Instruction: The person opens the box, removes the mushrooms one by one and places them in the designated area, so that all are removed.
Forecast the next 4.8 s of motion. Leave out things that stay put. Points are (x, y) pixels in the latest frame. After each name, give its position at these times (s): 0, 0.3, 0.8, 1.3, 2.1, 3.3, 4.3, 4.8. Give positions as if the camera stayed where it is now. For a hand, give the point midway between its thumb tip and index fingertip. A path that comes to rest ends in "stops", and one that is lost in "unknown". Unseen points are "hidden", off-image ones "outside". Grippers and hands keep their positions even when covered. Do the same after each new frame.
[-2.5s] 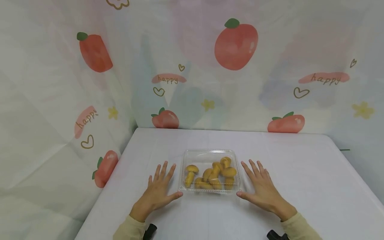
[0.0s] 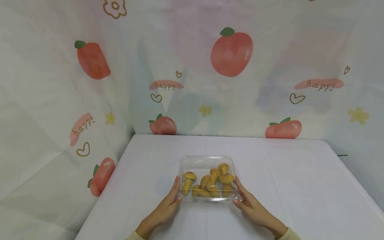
clear plastic box's hinged lid: (208, 176) (208, 176) (208, 175) (207, 174) (207, 174) (208, 159) (208, 143) (207, 138)
left hand: (187, 185) (188, 185) (187, 185) (186, 185) (187, 185) (185, 166) (184, 154) (186, 148)
right hand: (240, 187) (239, 187) (239, 186) (240, 184) (240, 184) (245, 167) (243, 154) (241, 147)

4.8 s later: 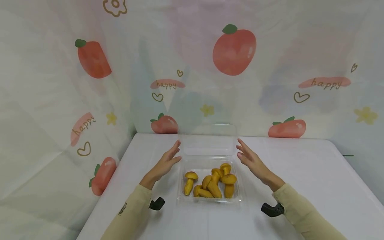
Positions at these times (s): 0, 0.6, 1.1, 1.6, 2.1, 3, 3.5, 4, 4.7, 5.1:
clear plastic box's hinged lid: (208, 138) (208, 135) (208, 138) (207, 142) (208, 145) stops
left hand: (187, 148) (190, 143) (191, 145) (191, 147) (191, 150) (185, 162) (189, 179) (190, 181) stops
right hand: (244, 147) (242, 140) (239, 143) (238, 145) (239, 146) (246, 151) (241, 158) (240, 164) (235, 175) (234, 176)

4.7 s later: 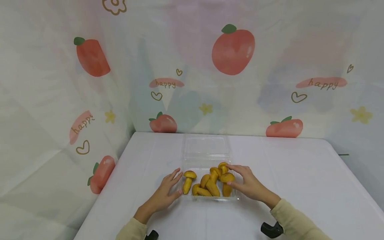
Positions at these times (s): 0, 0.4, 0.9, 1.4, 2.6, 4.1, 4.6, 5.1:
yellow mushroom: (227, 183) (227, 183) (227, 183) (232, 174) (247, 162) (246, 166) stops
right hand: (233, 174) (232, 175) (232, 177) (237, 168) (254, 154) (253, 158) (256, 157) (263, 151)

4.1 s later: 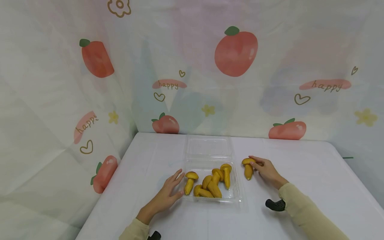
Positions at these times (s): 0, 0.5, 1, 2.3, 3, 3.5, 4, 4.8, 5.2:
yellow mushroom: (212, 186) (212, 186) (212, 186) (212, 186) (212, 186) (211, 185) (218, 179) (239, 169) (248, 166)
right hand: (255, 159) (258, 159) (265, 153) (222, 175) (215, 183) (215, 183) (221, 177) (242, 167) (251, 164)

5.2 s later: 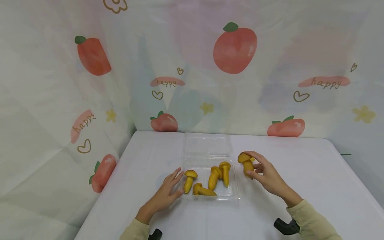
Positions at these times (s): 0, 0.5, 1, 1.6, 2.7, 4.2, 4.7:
yellow mushroom: (247, 164) (258, 163) (263, 167) stops
right hand: (250, 162) (263, 161) (268, 164) (268, 165) (268, 165) (234, 168) (217, 175)

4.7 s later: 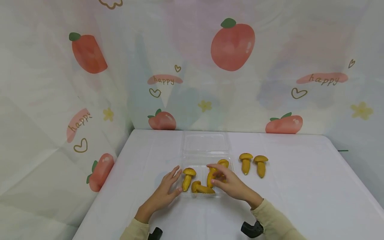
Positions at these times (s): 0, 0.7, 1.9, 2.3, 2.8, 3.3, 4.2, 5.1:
yellow mushroom: (202, 189) (198, 188) (209, 173) (216, 171) (229, 169) (242, 170) (265, 169) (280, 168)
right hand: (215, 173) (203, 186) (213, 169) (221, 167) (234, 165) (246, 165) (272, 164) (285, 164)

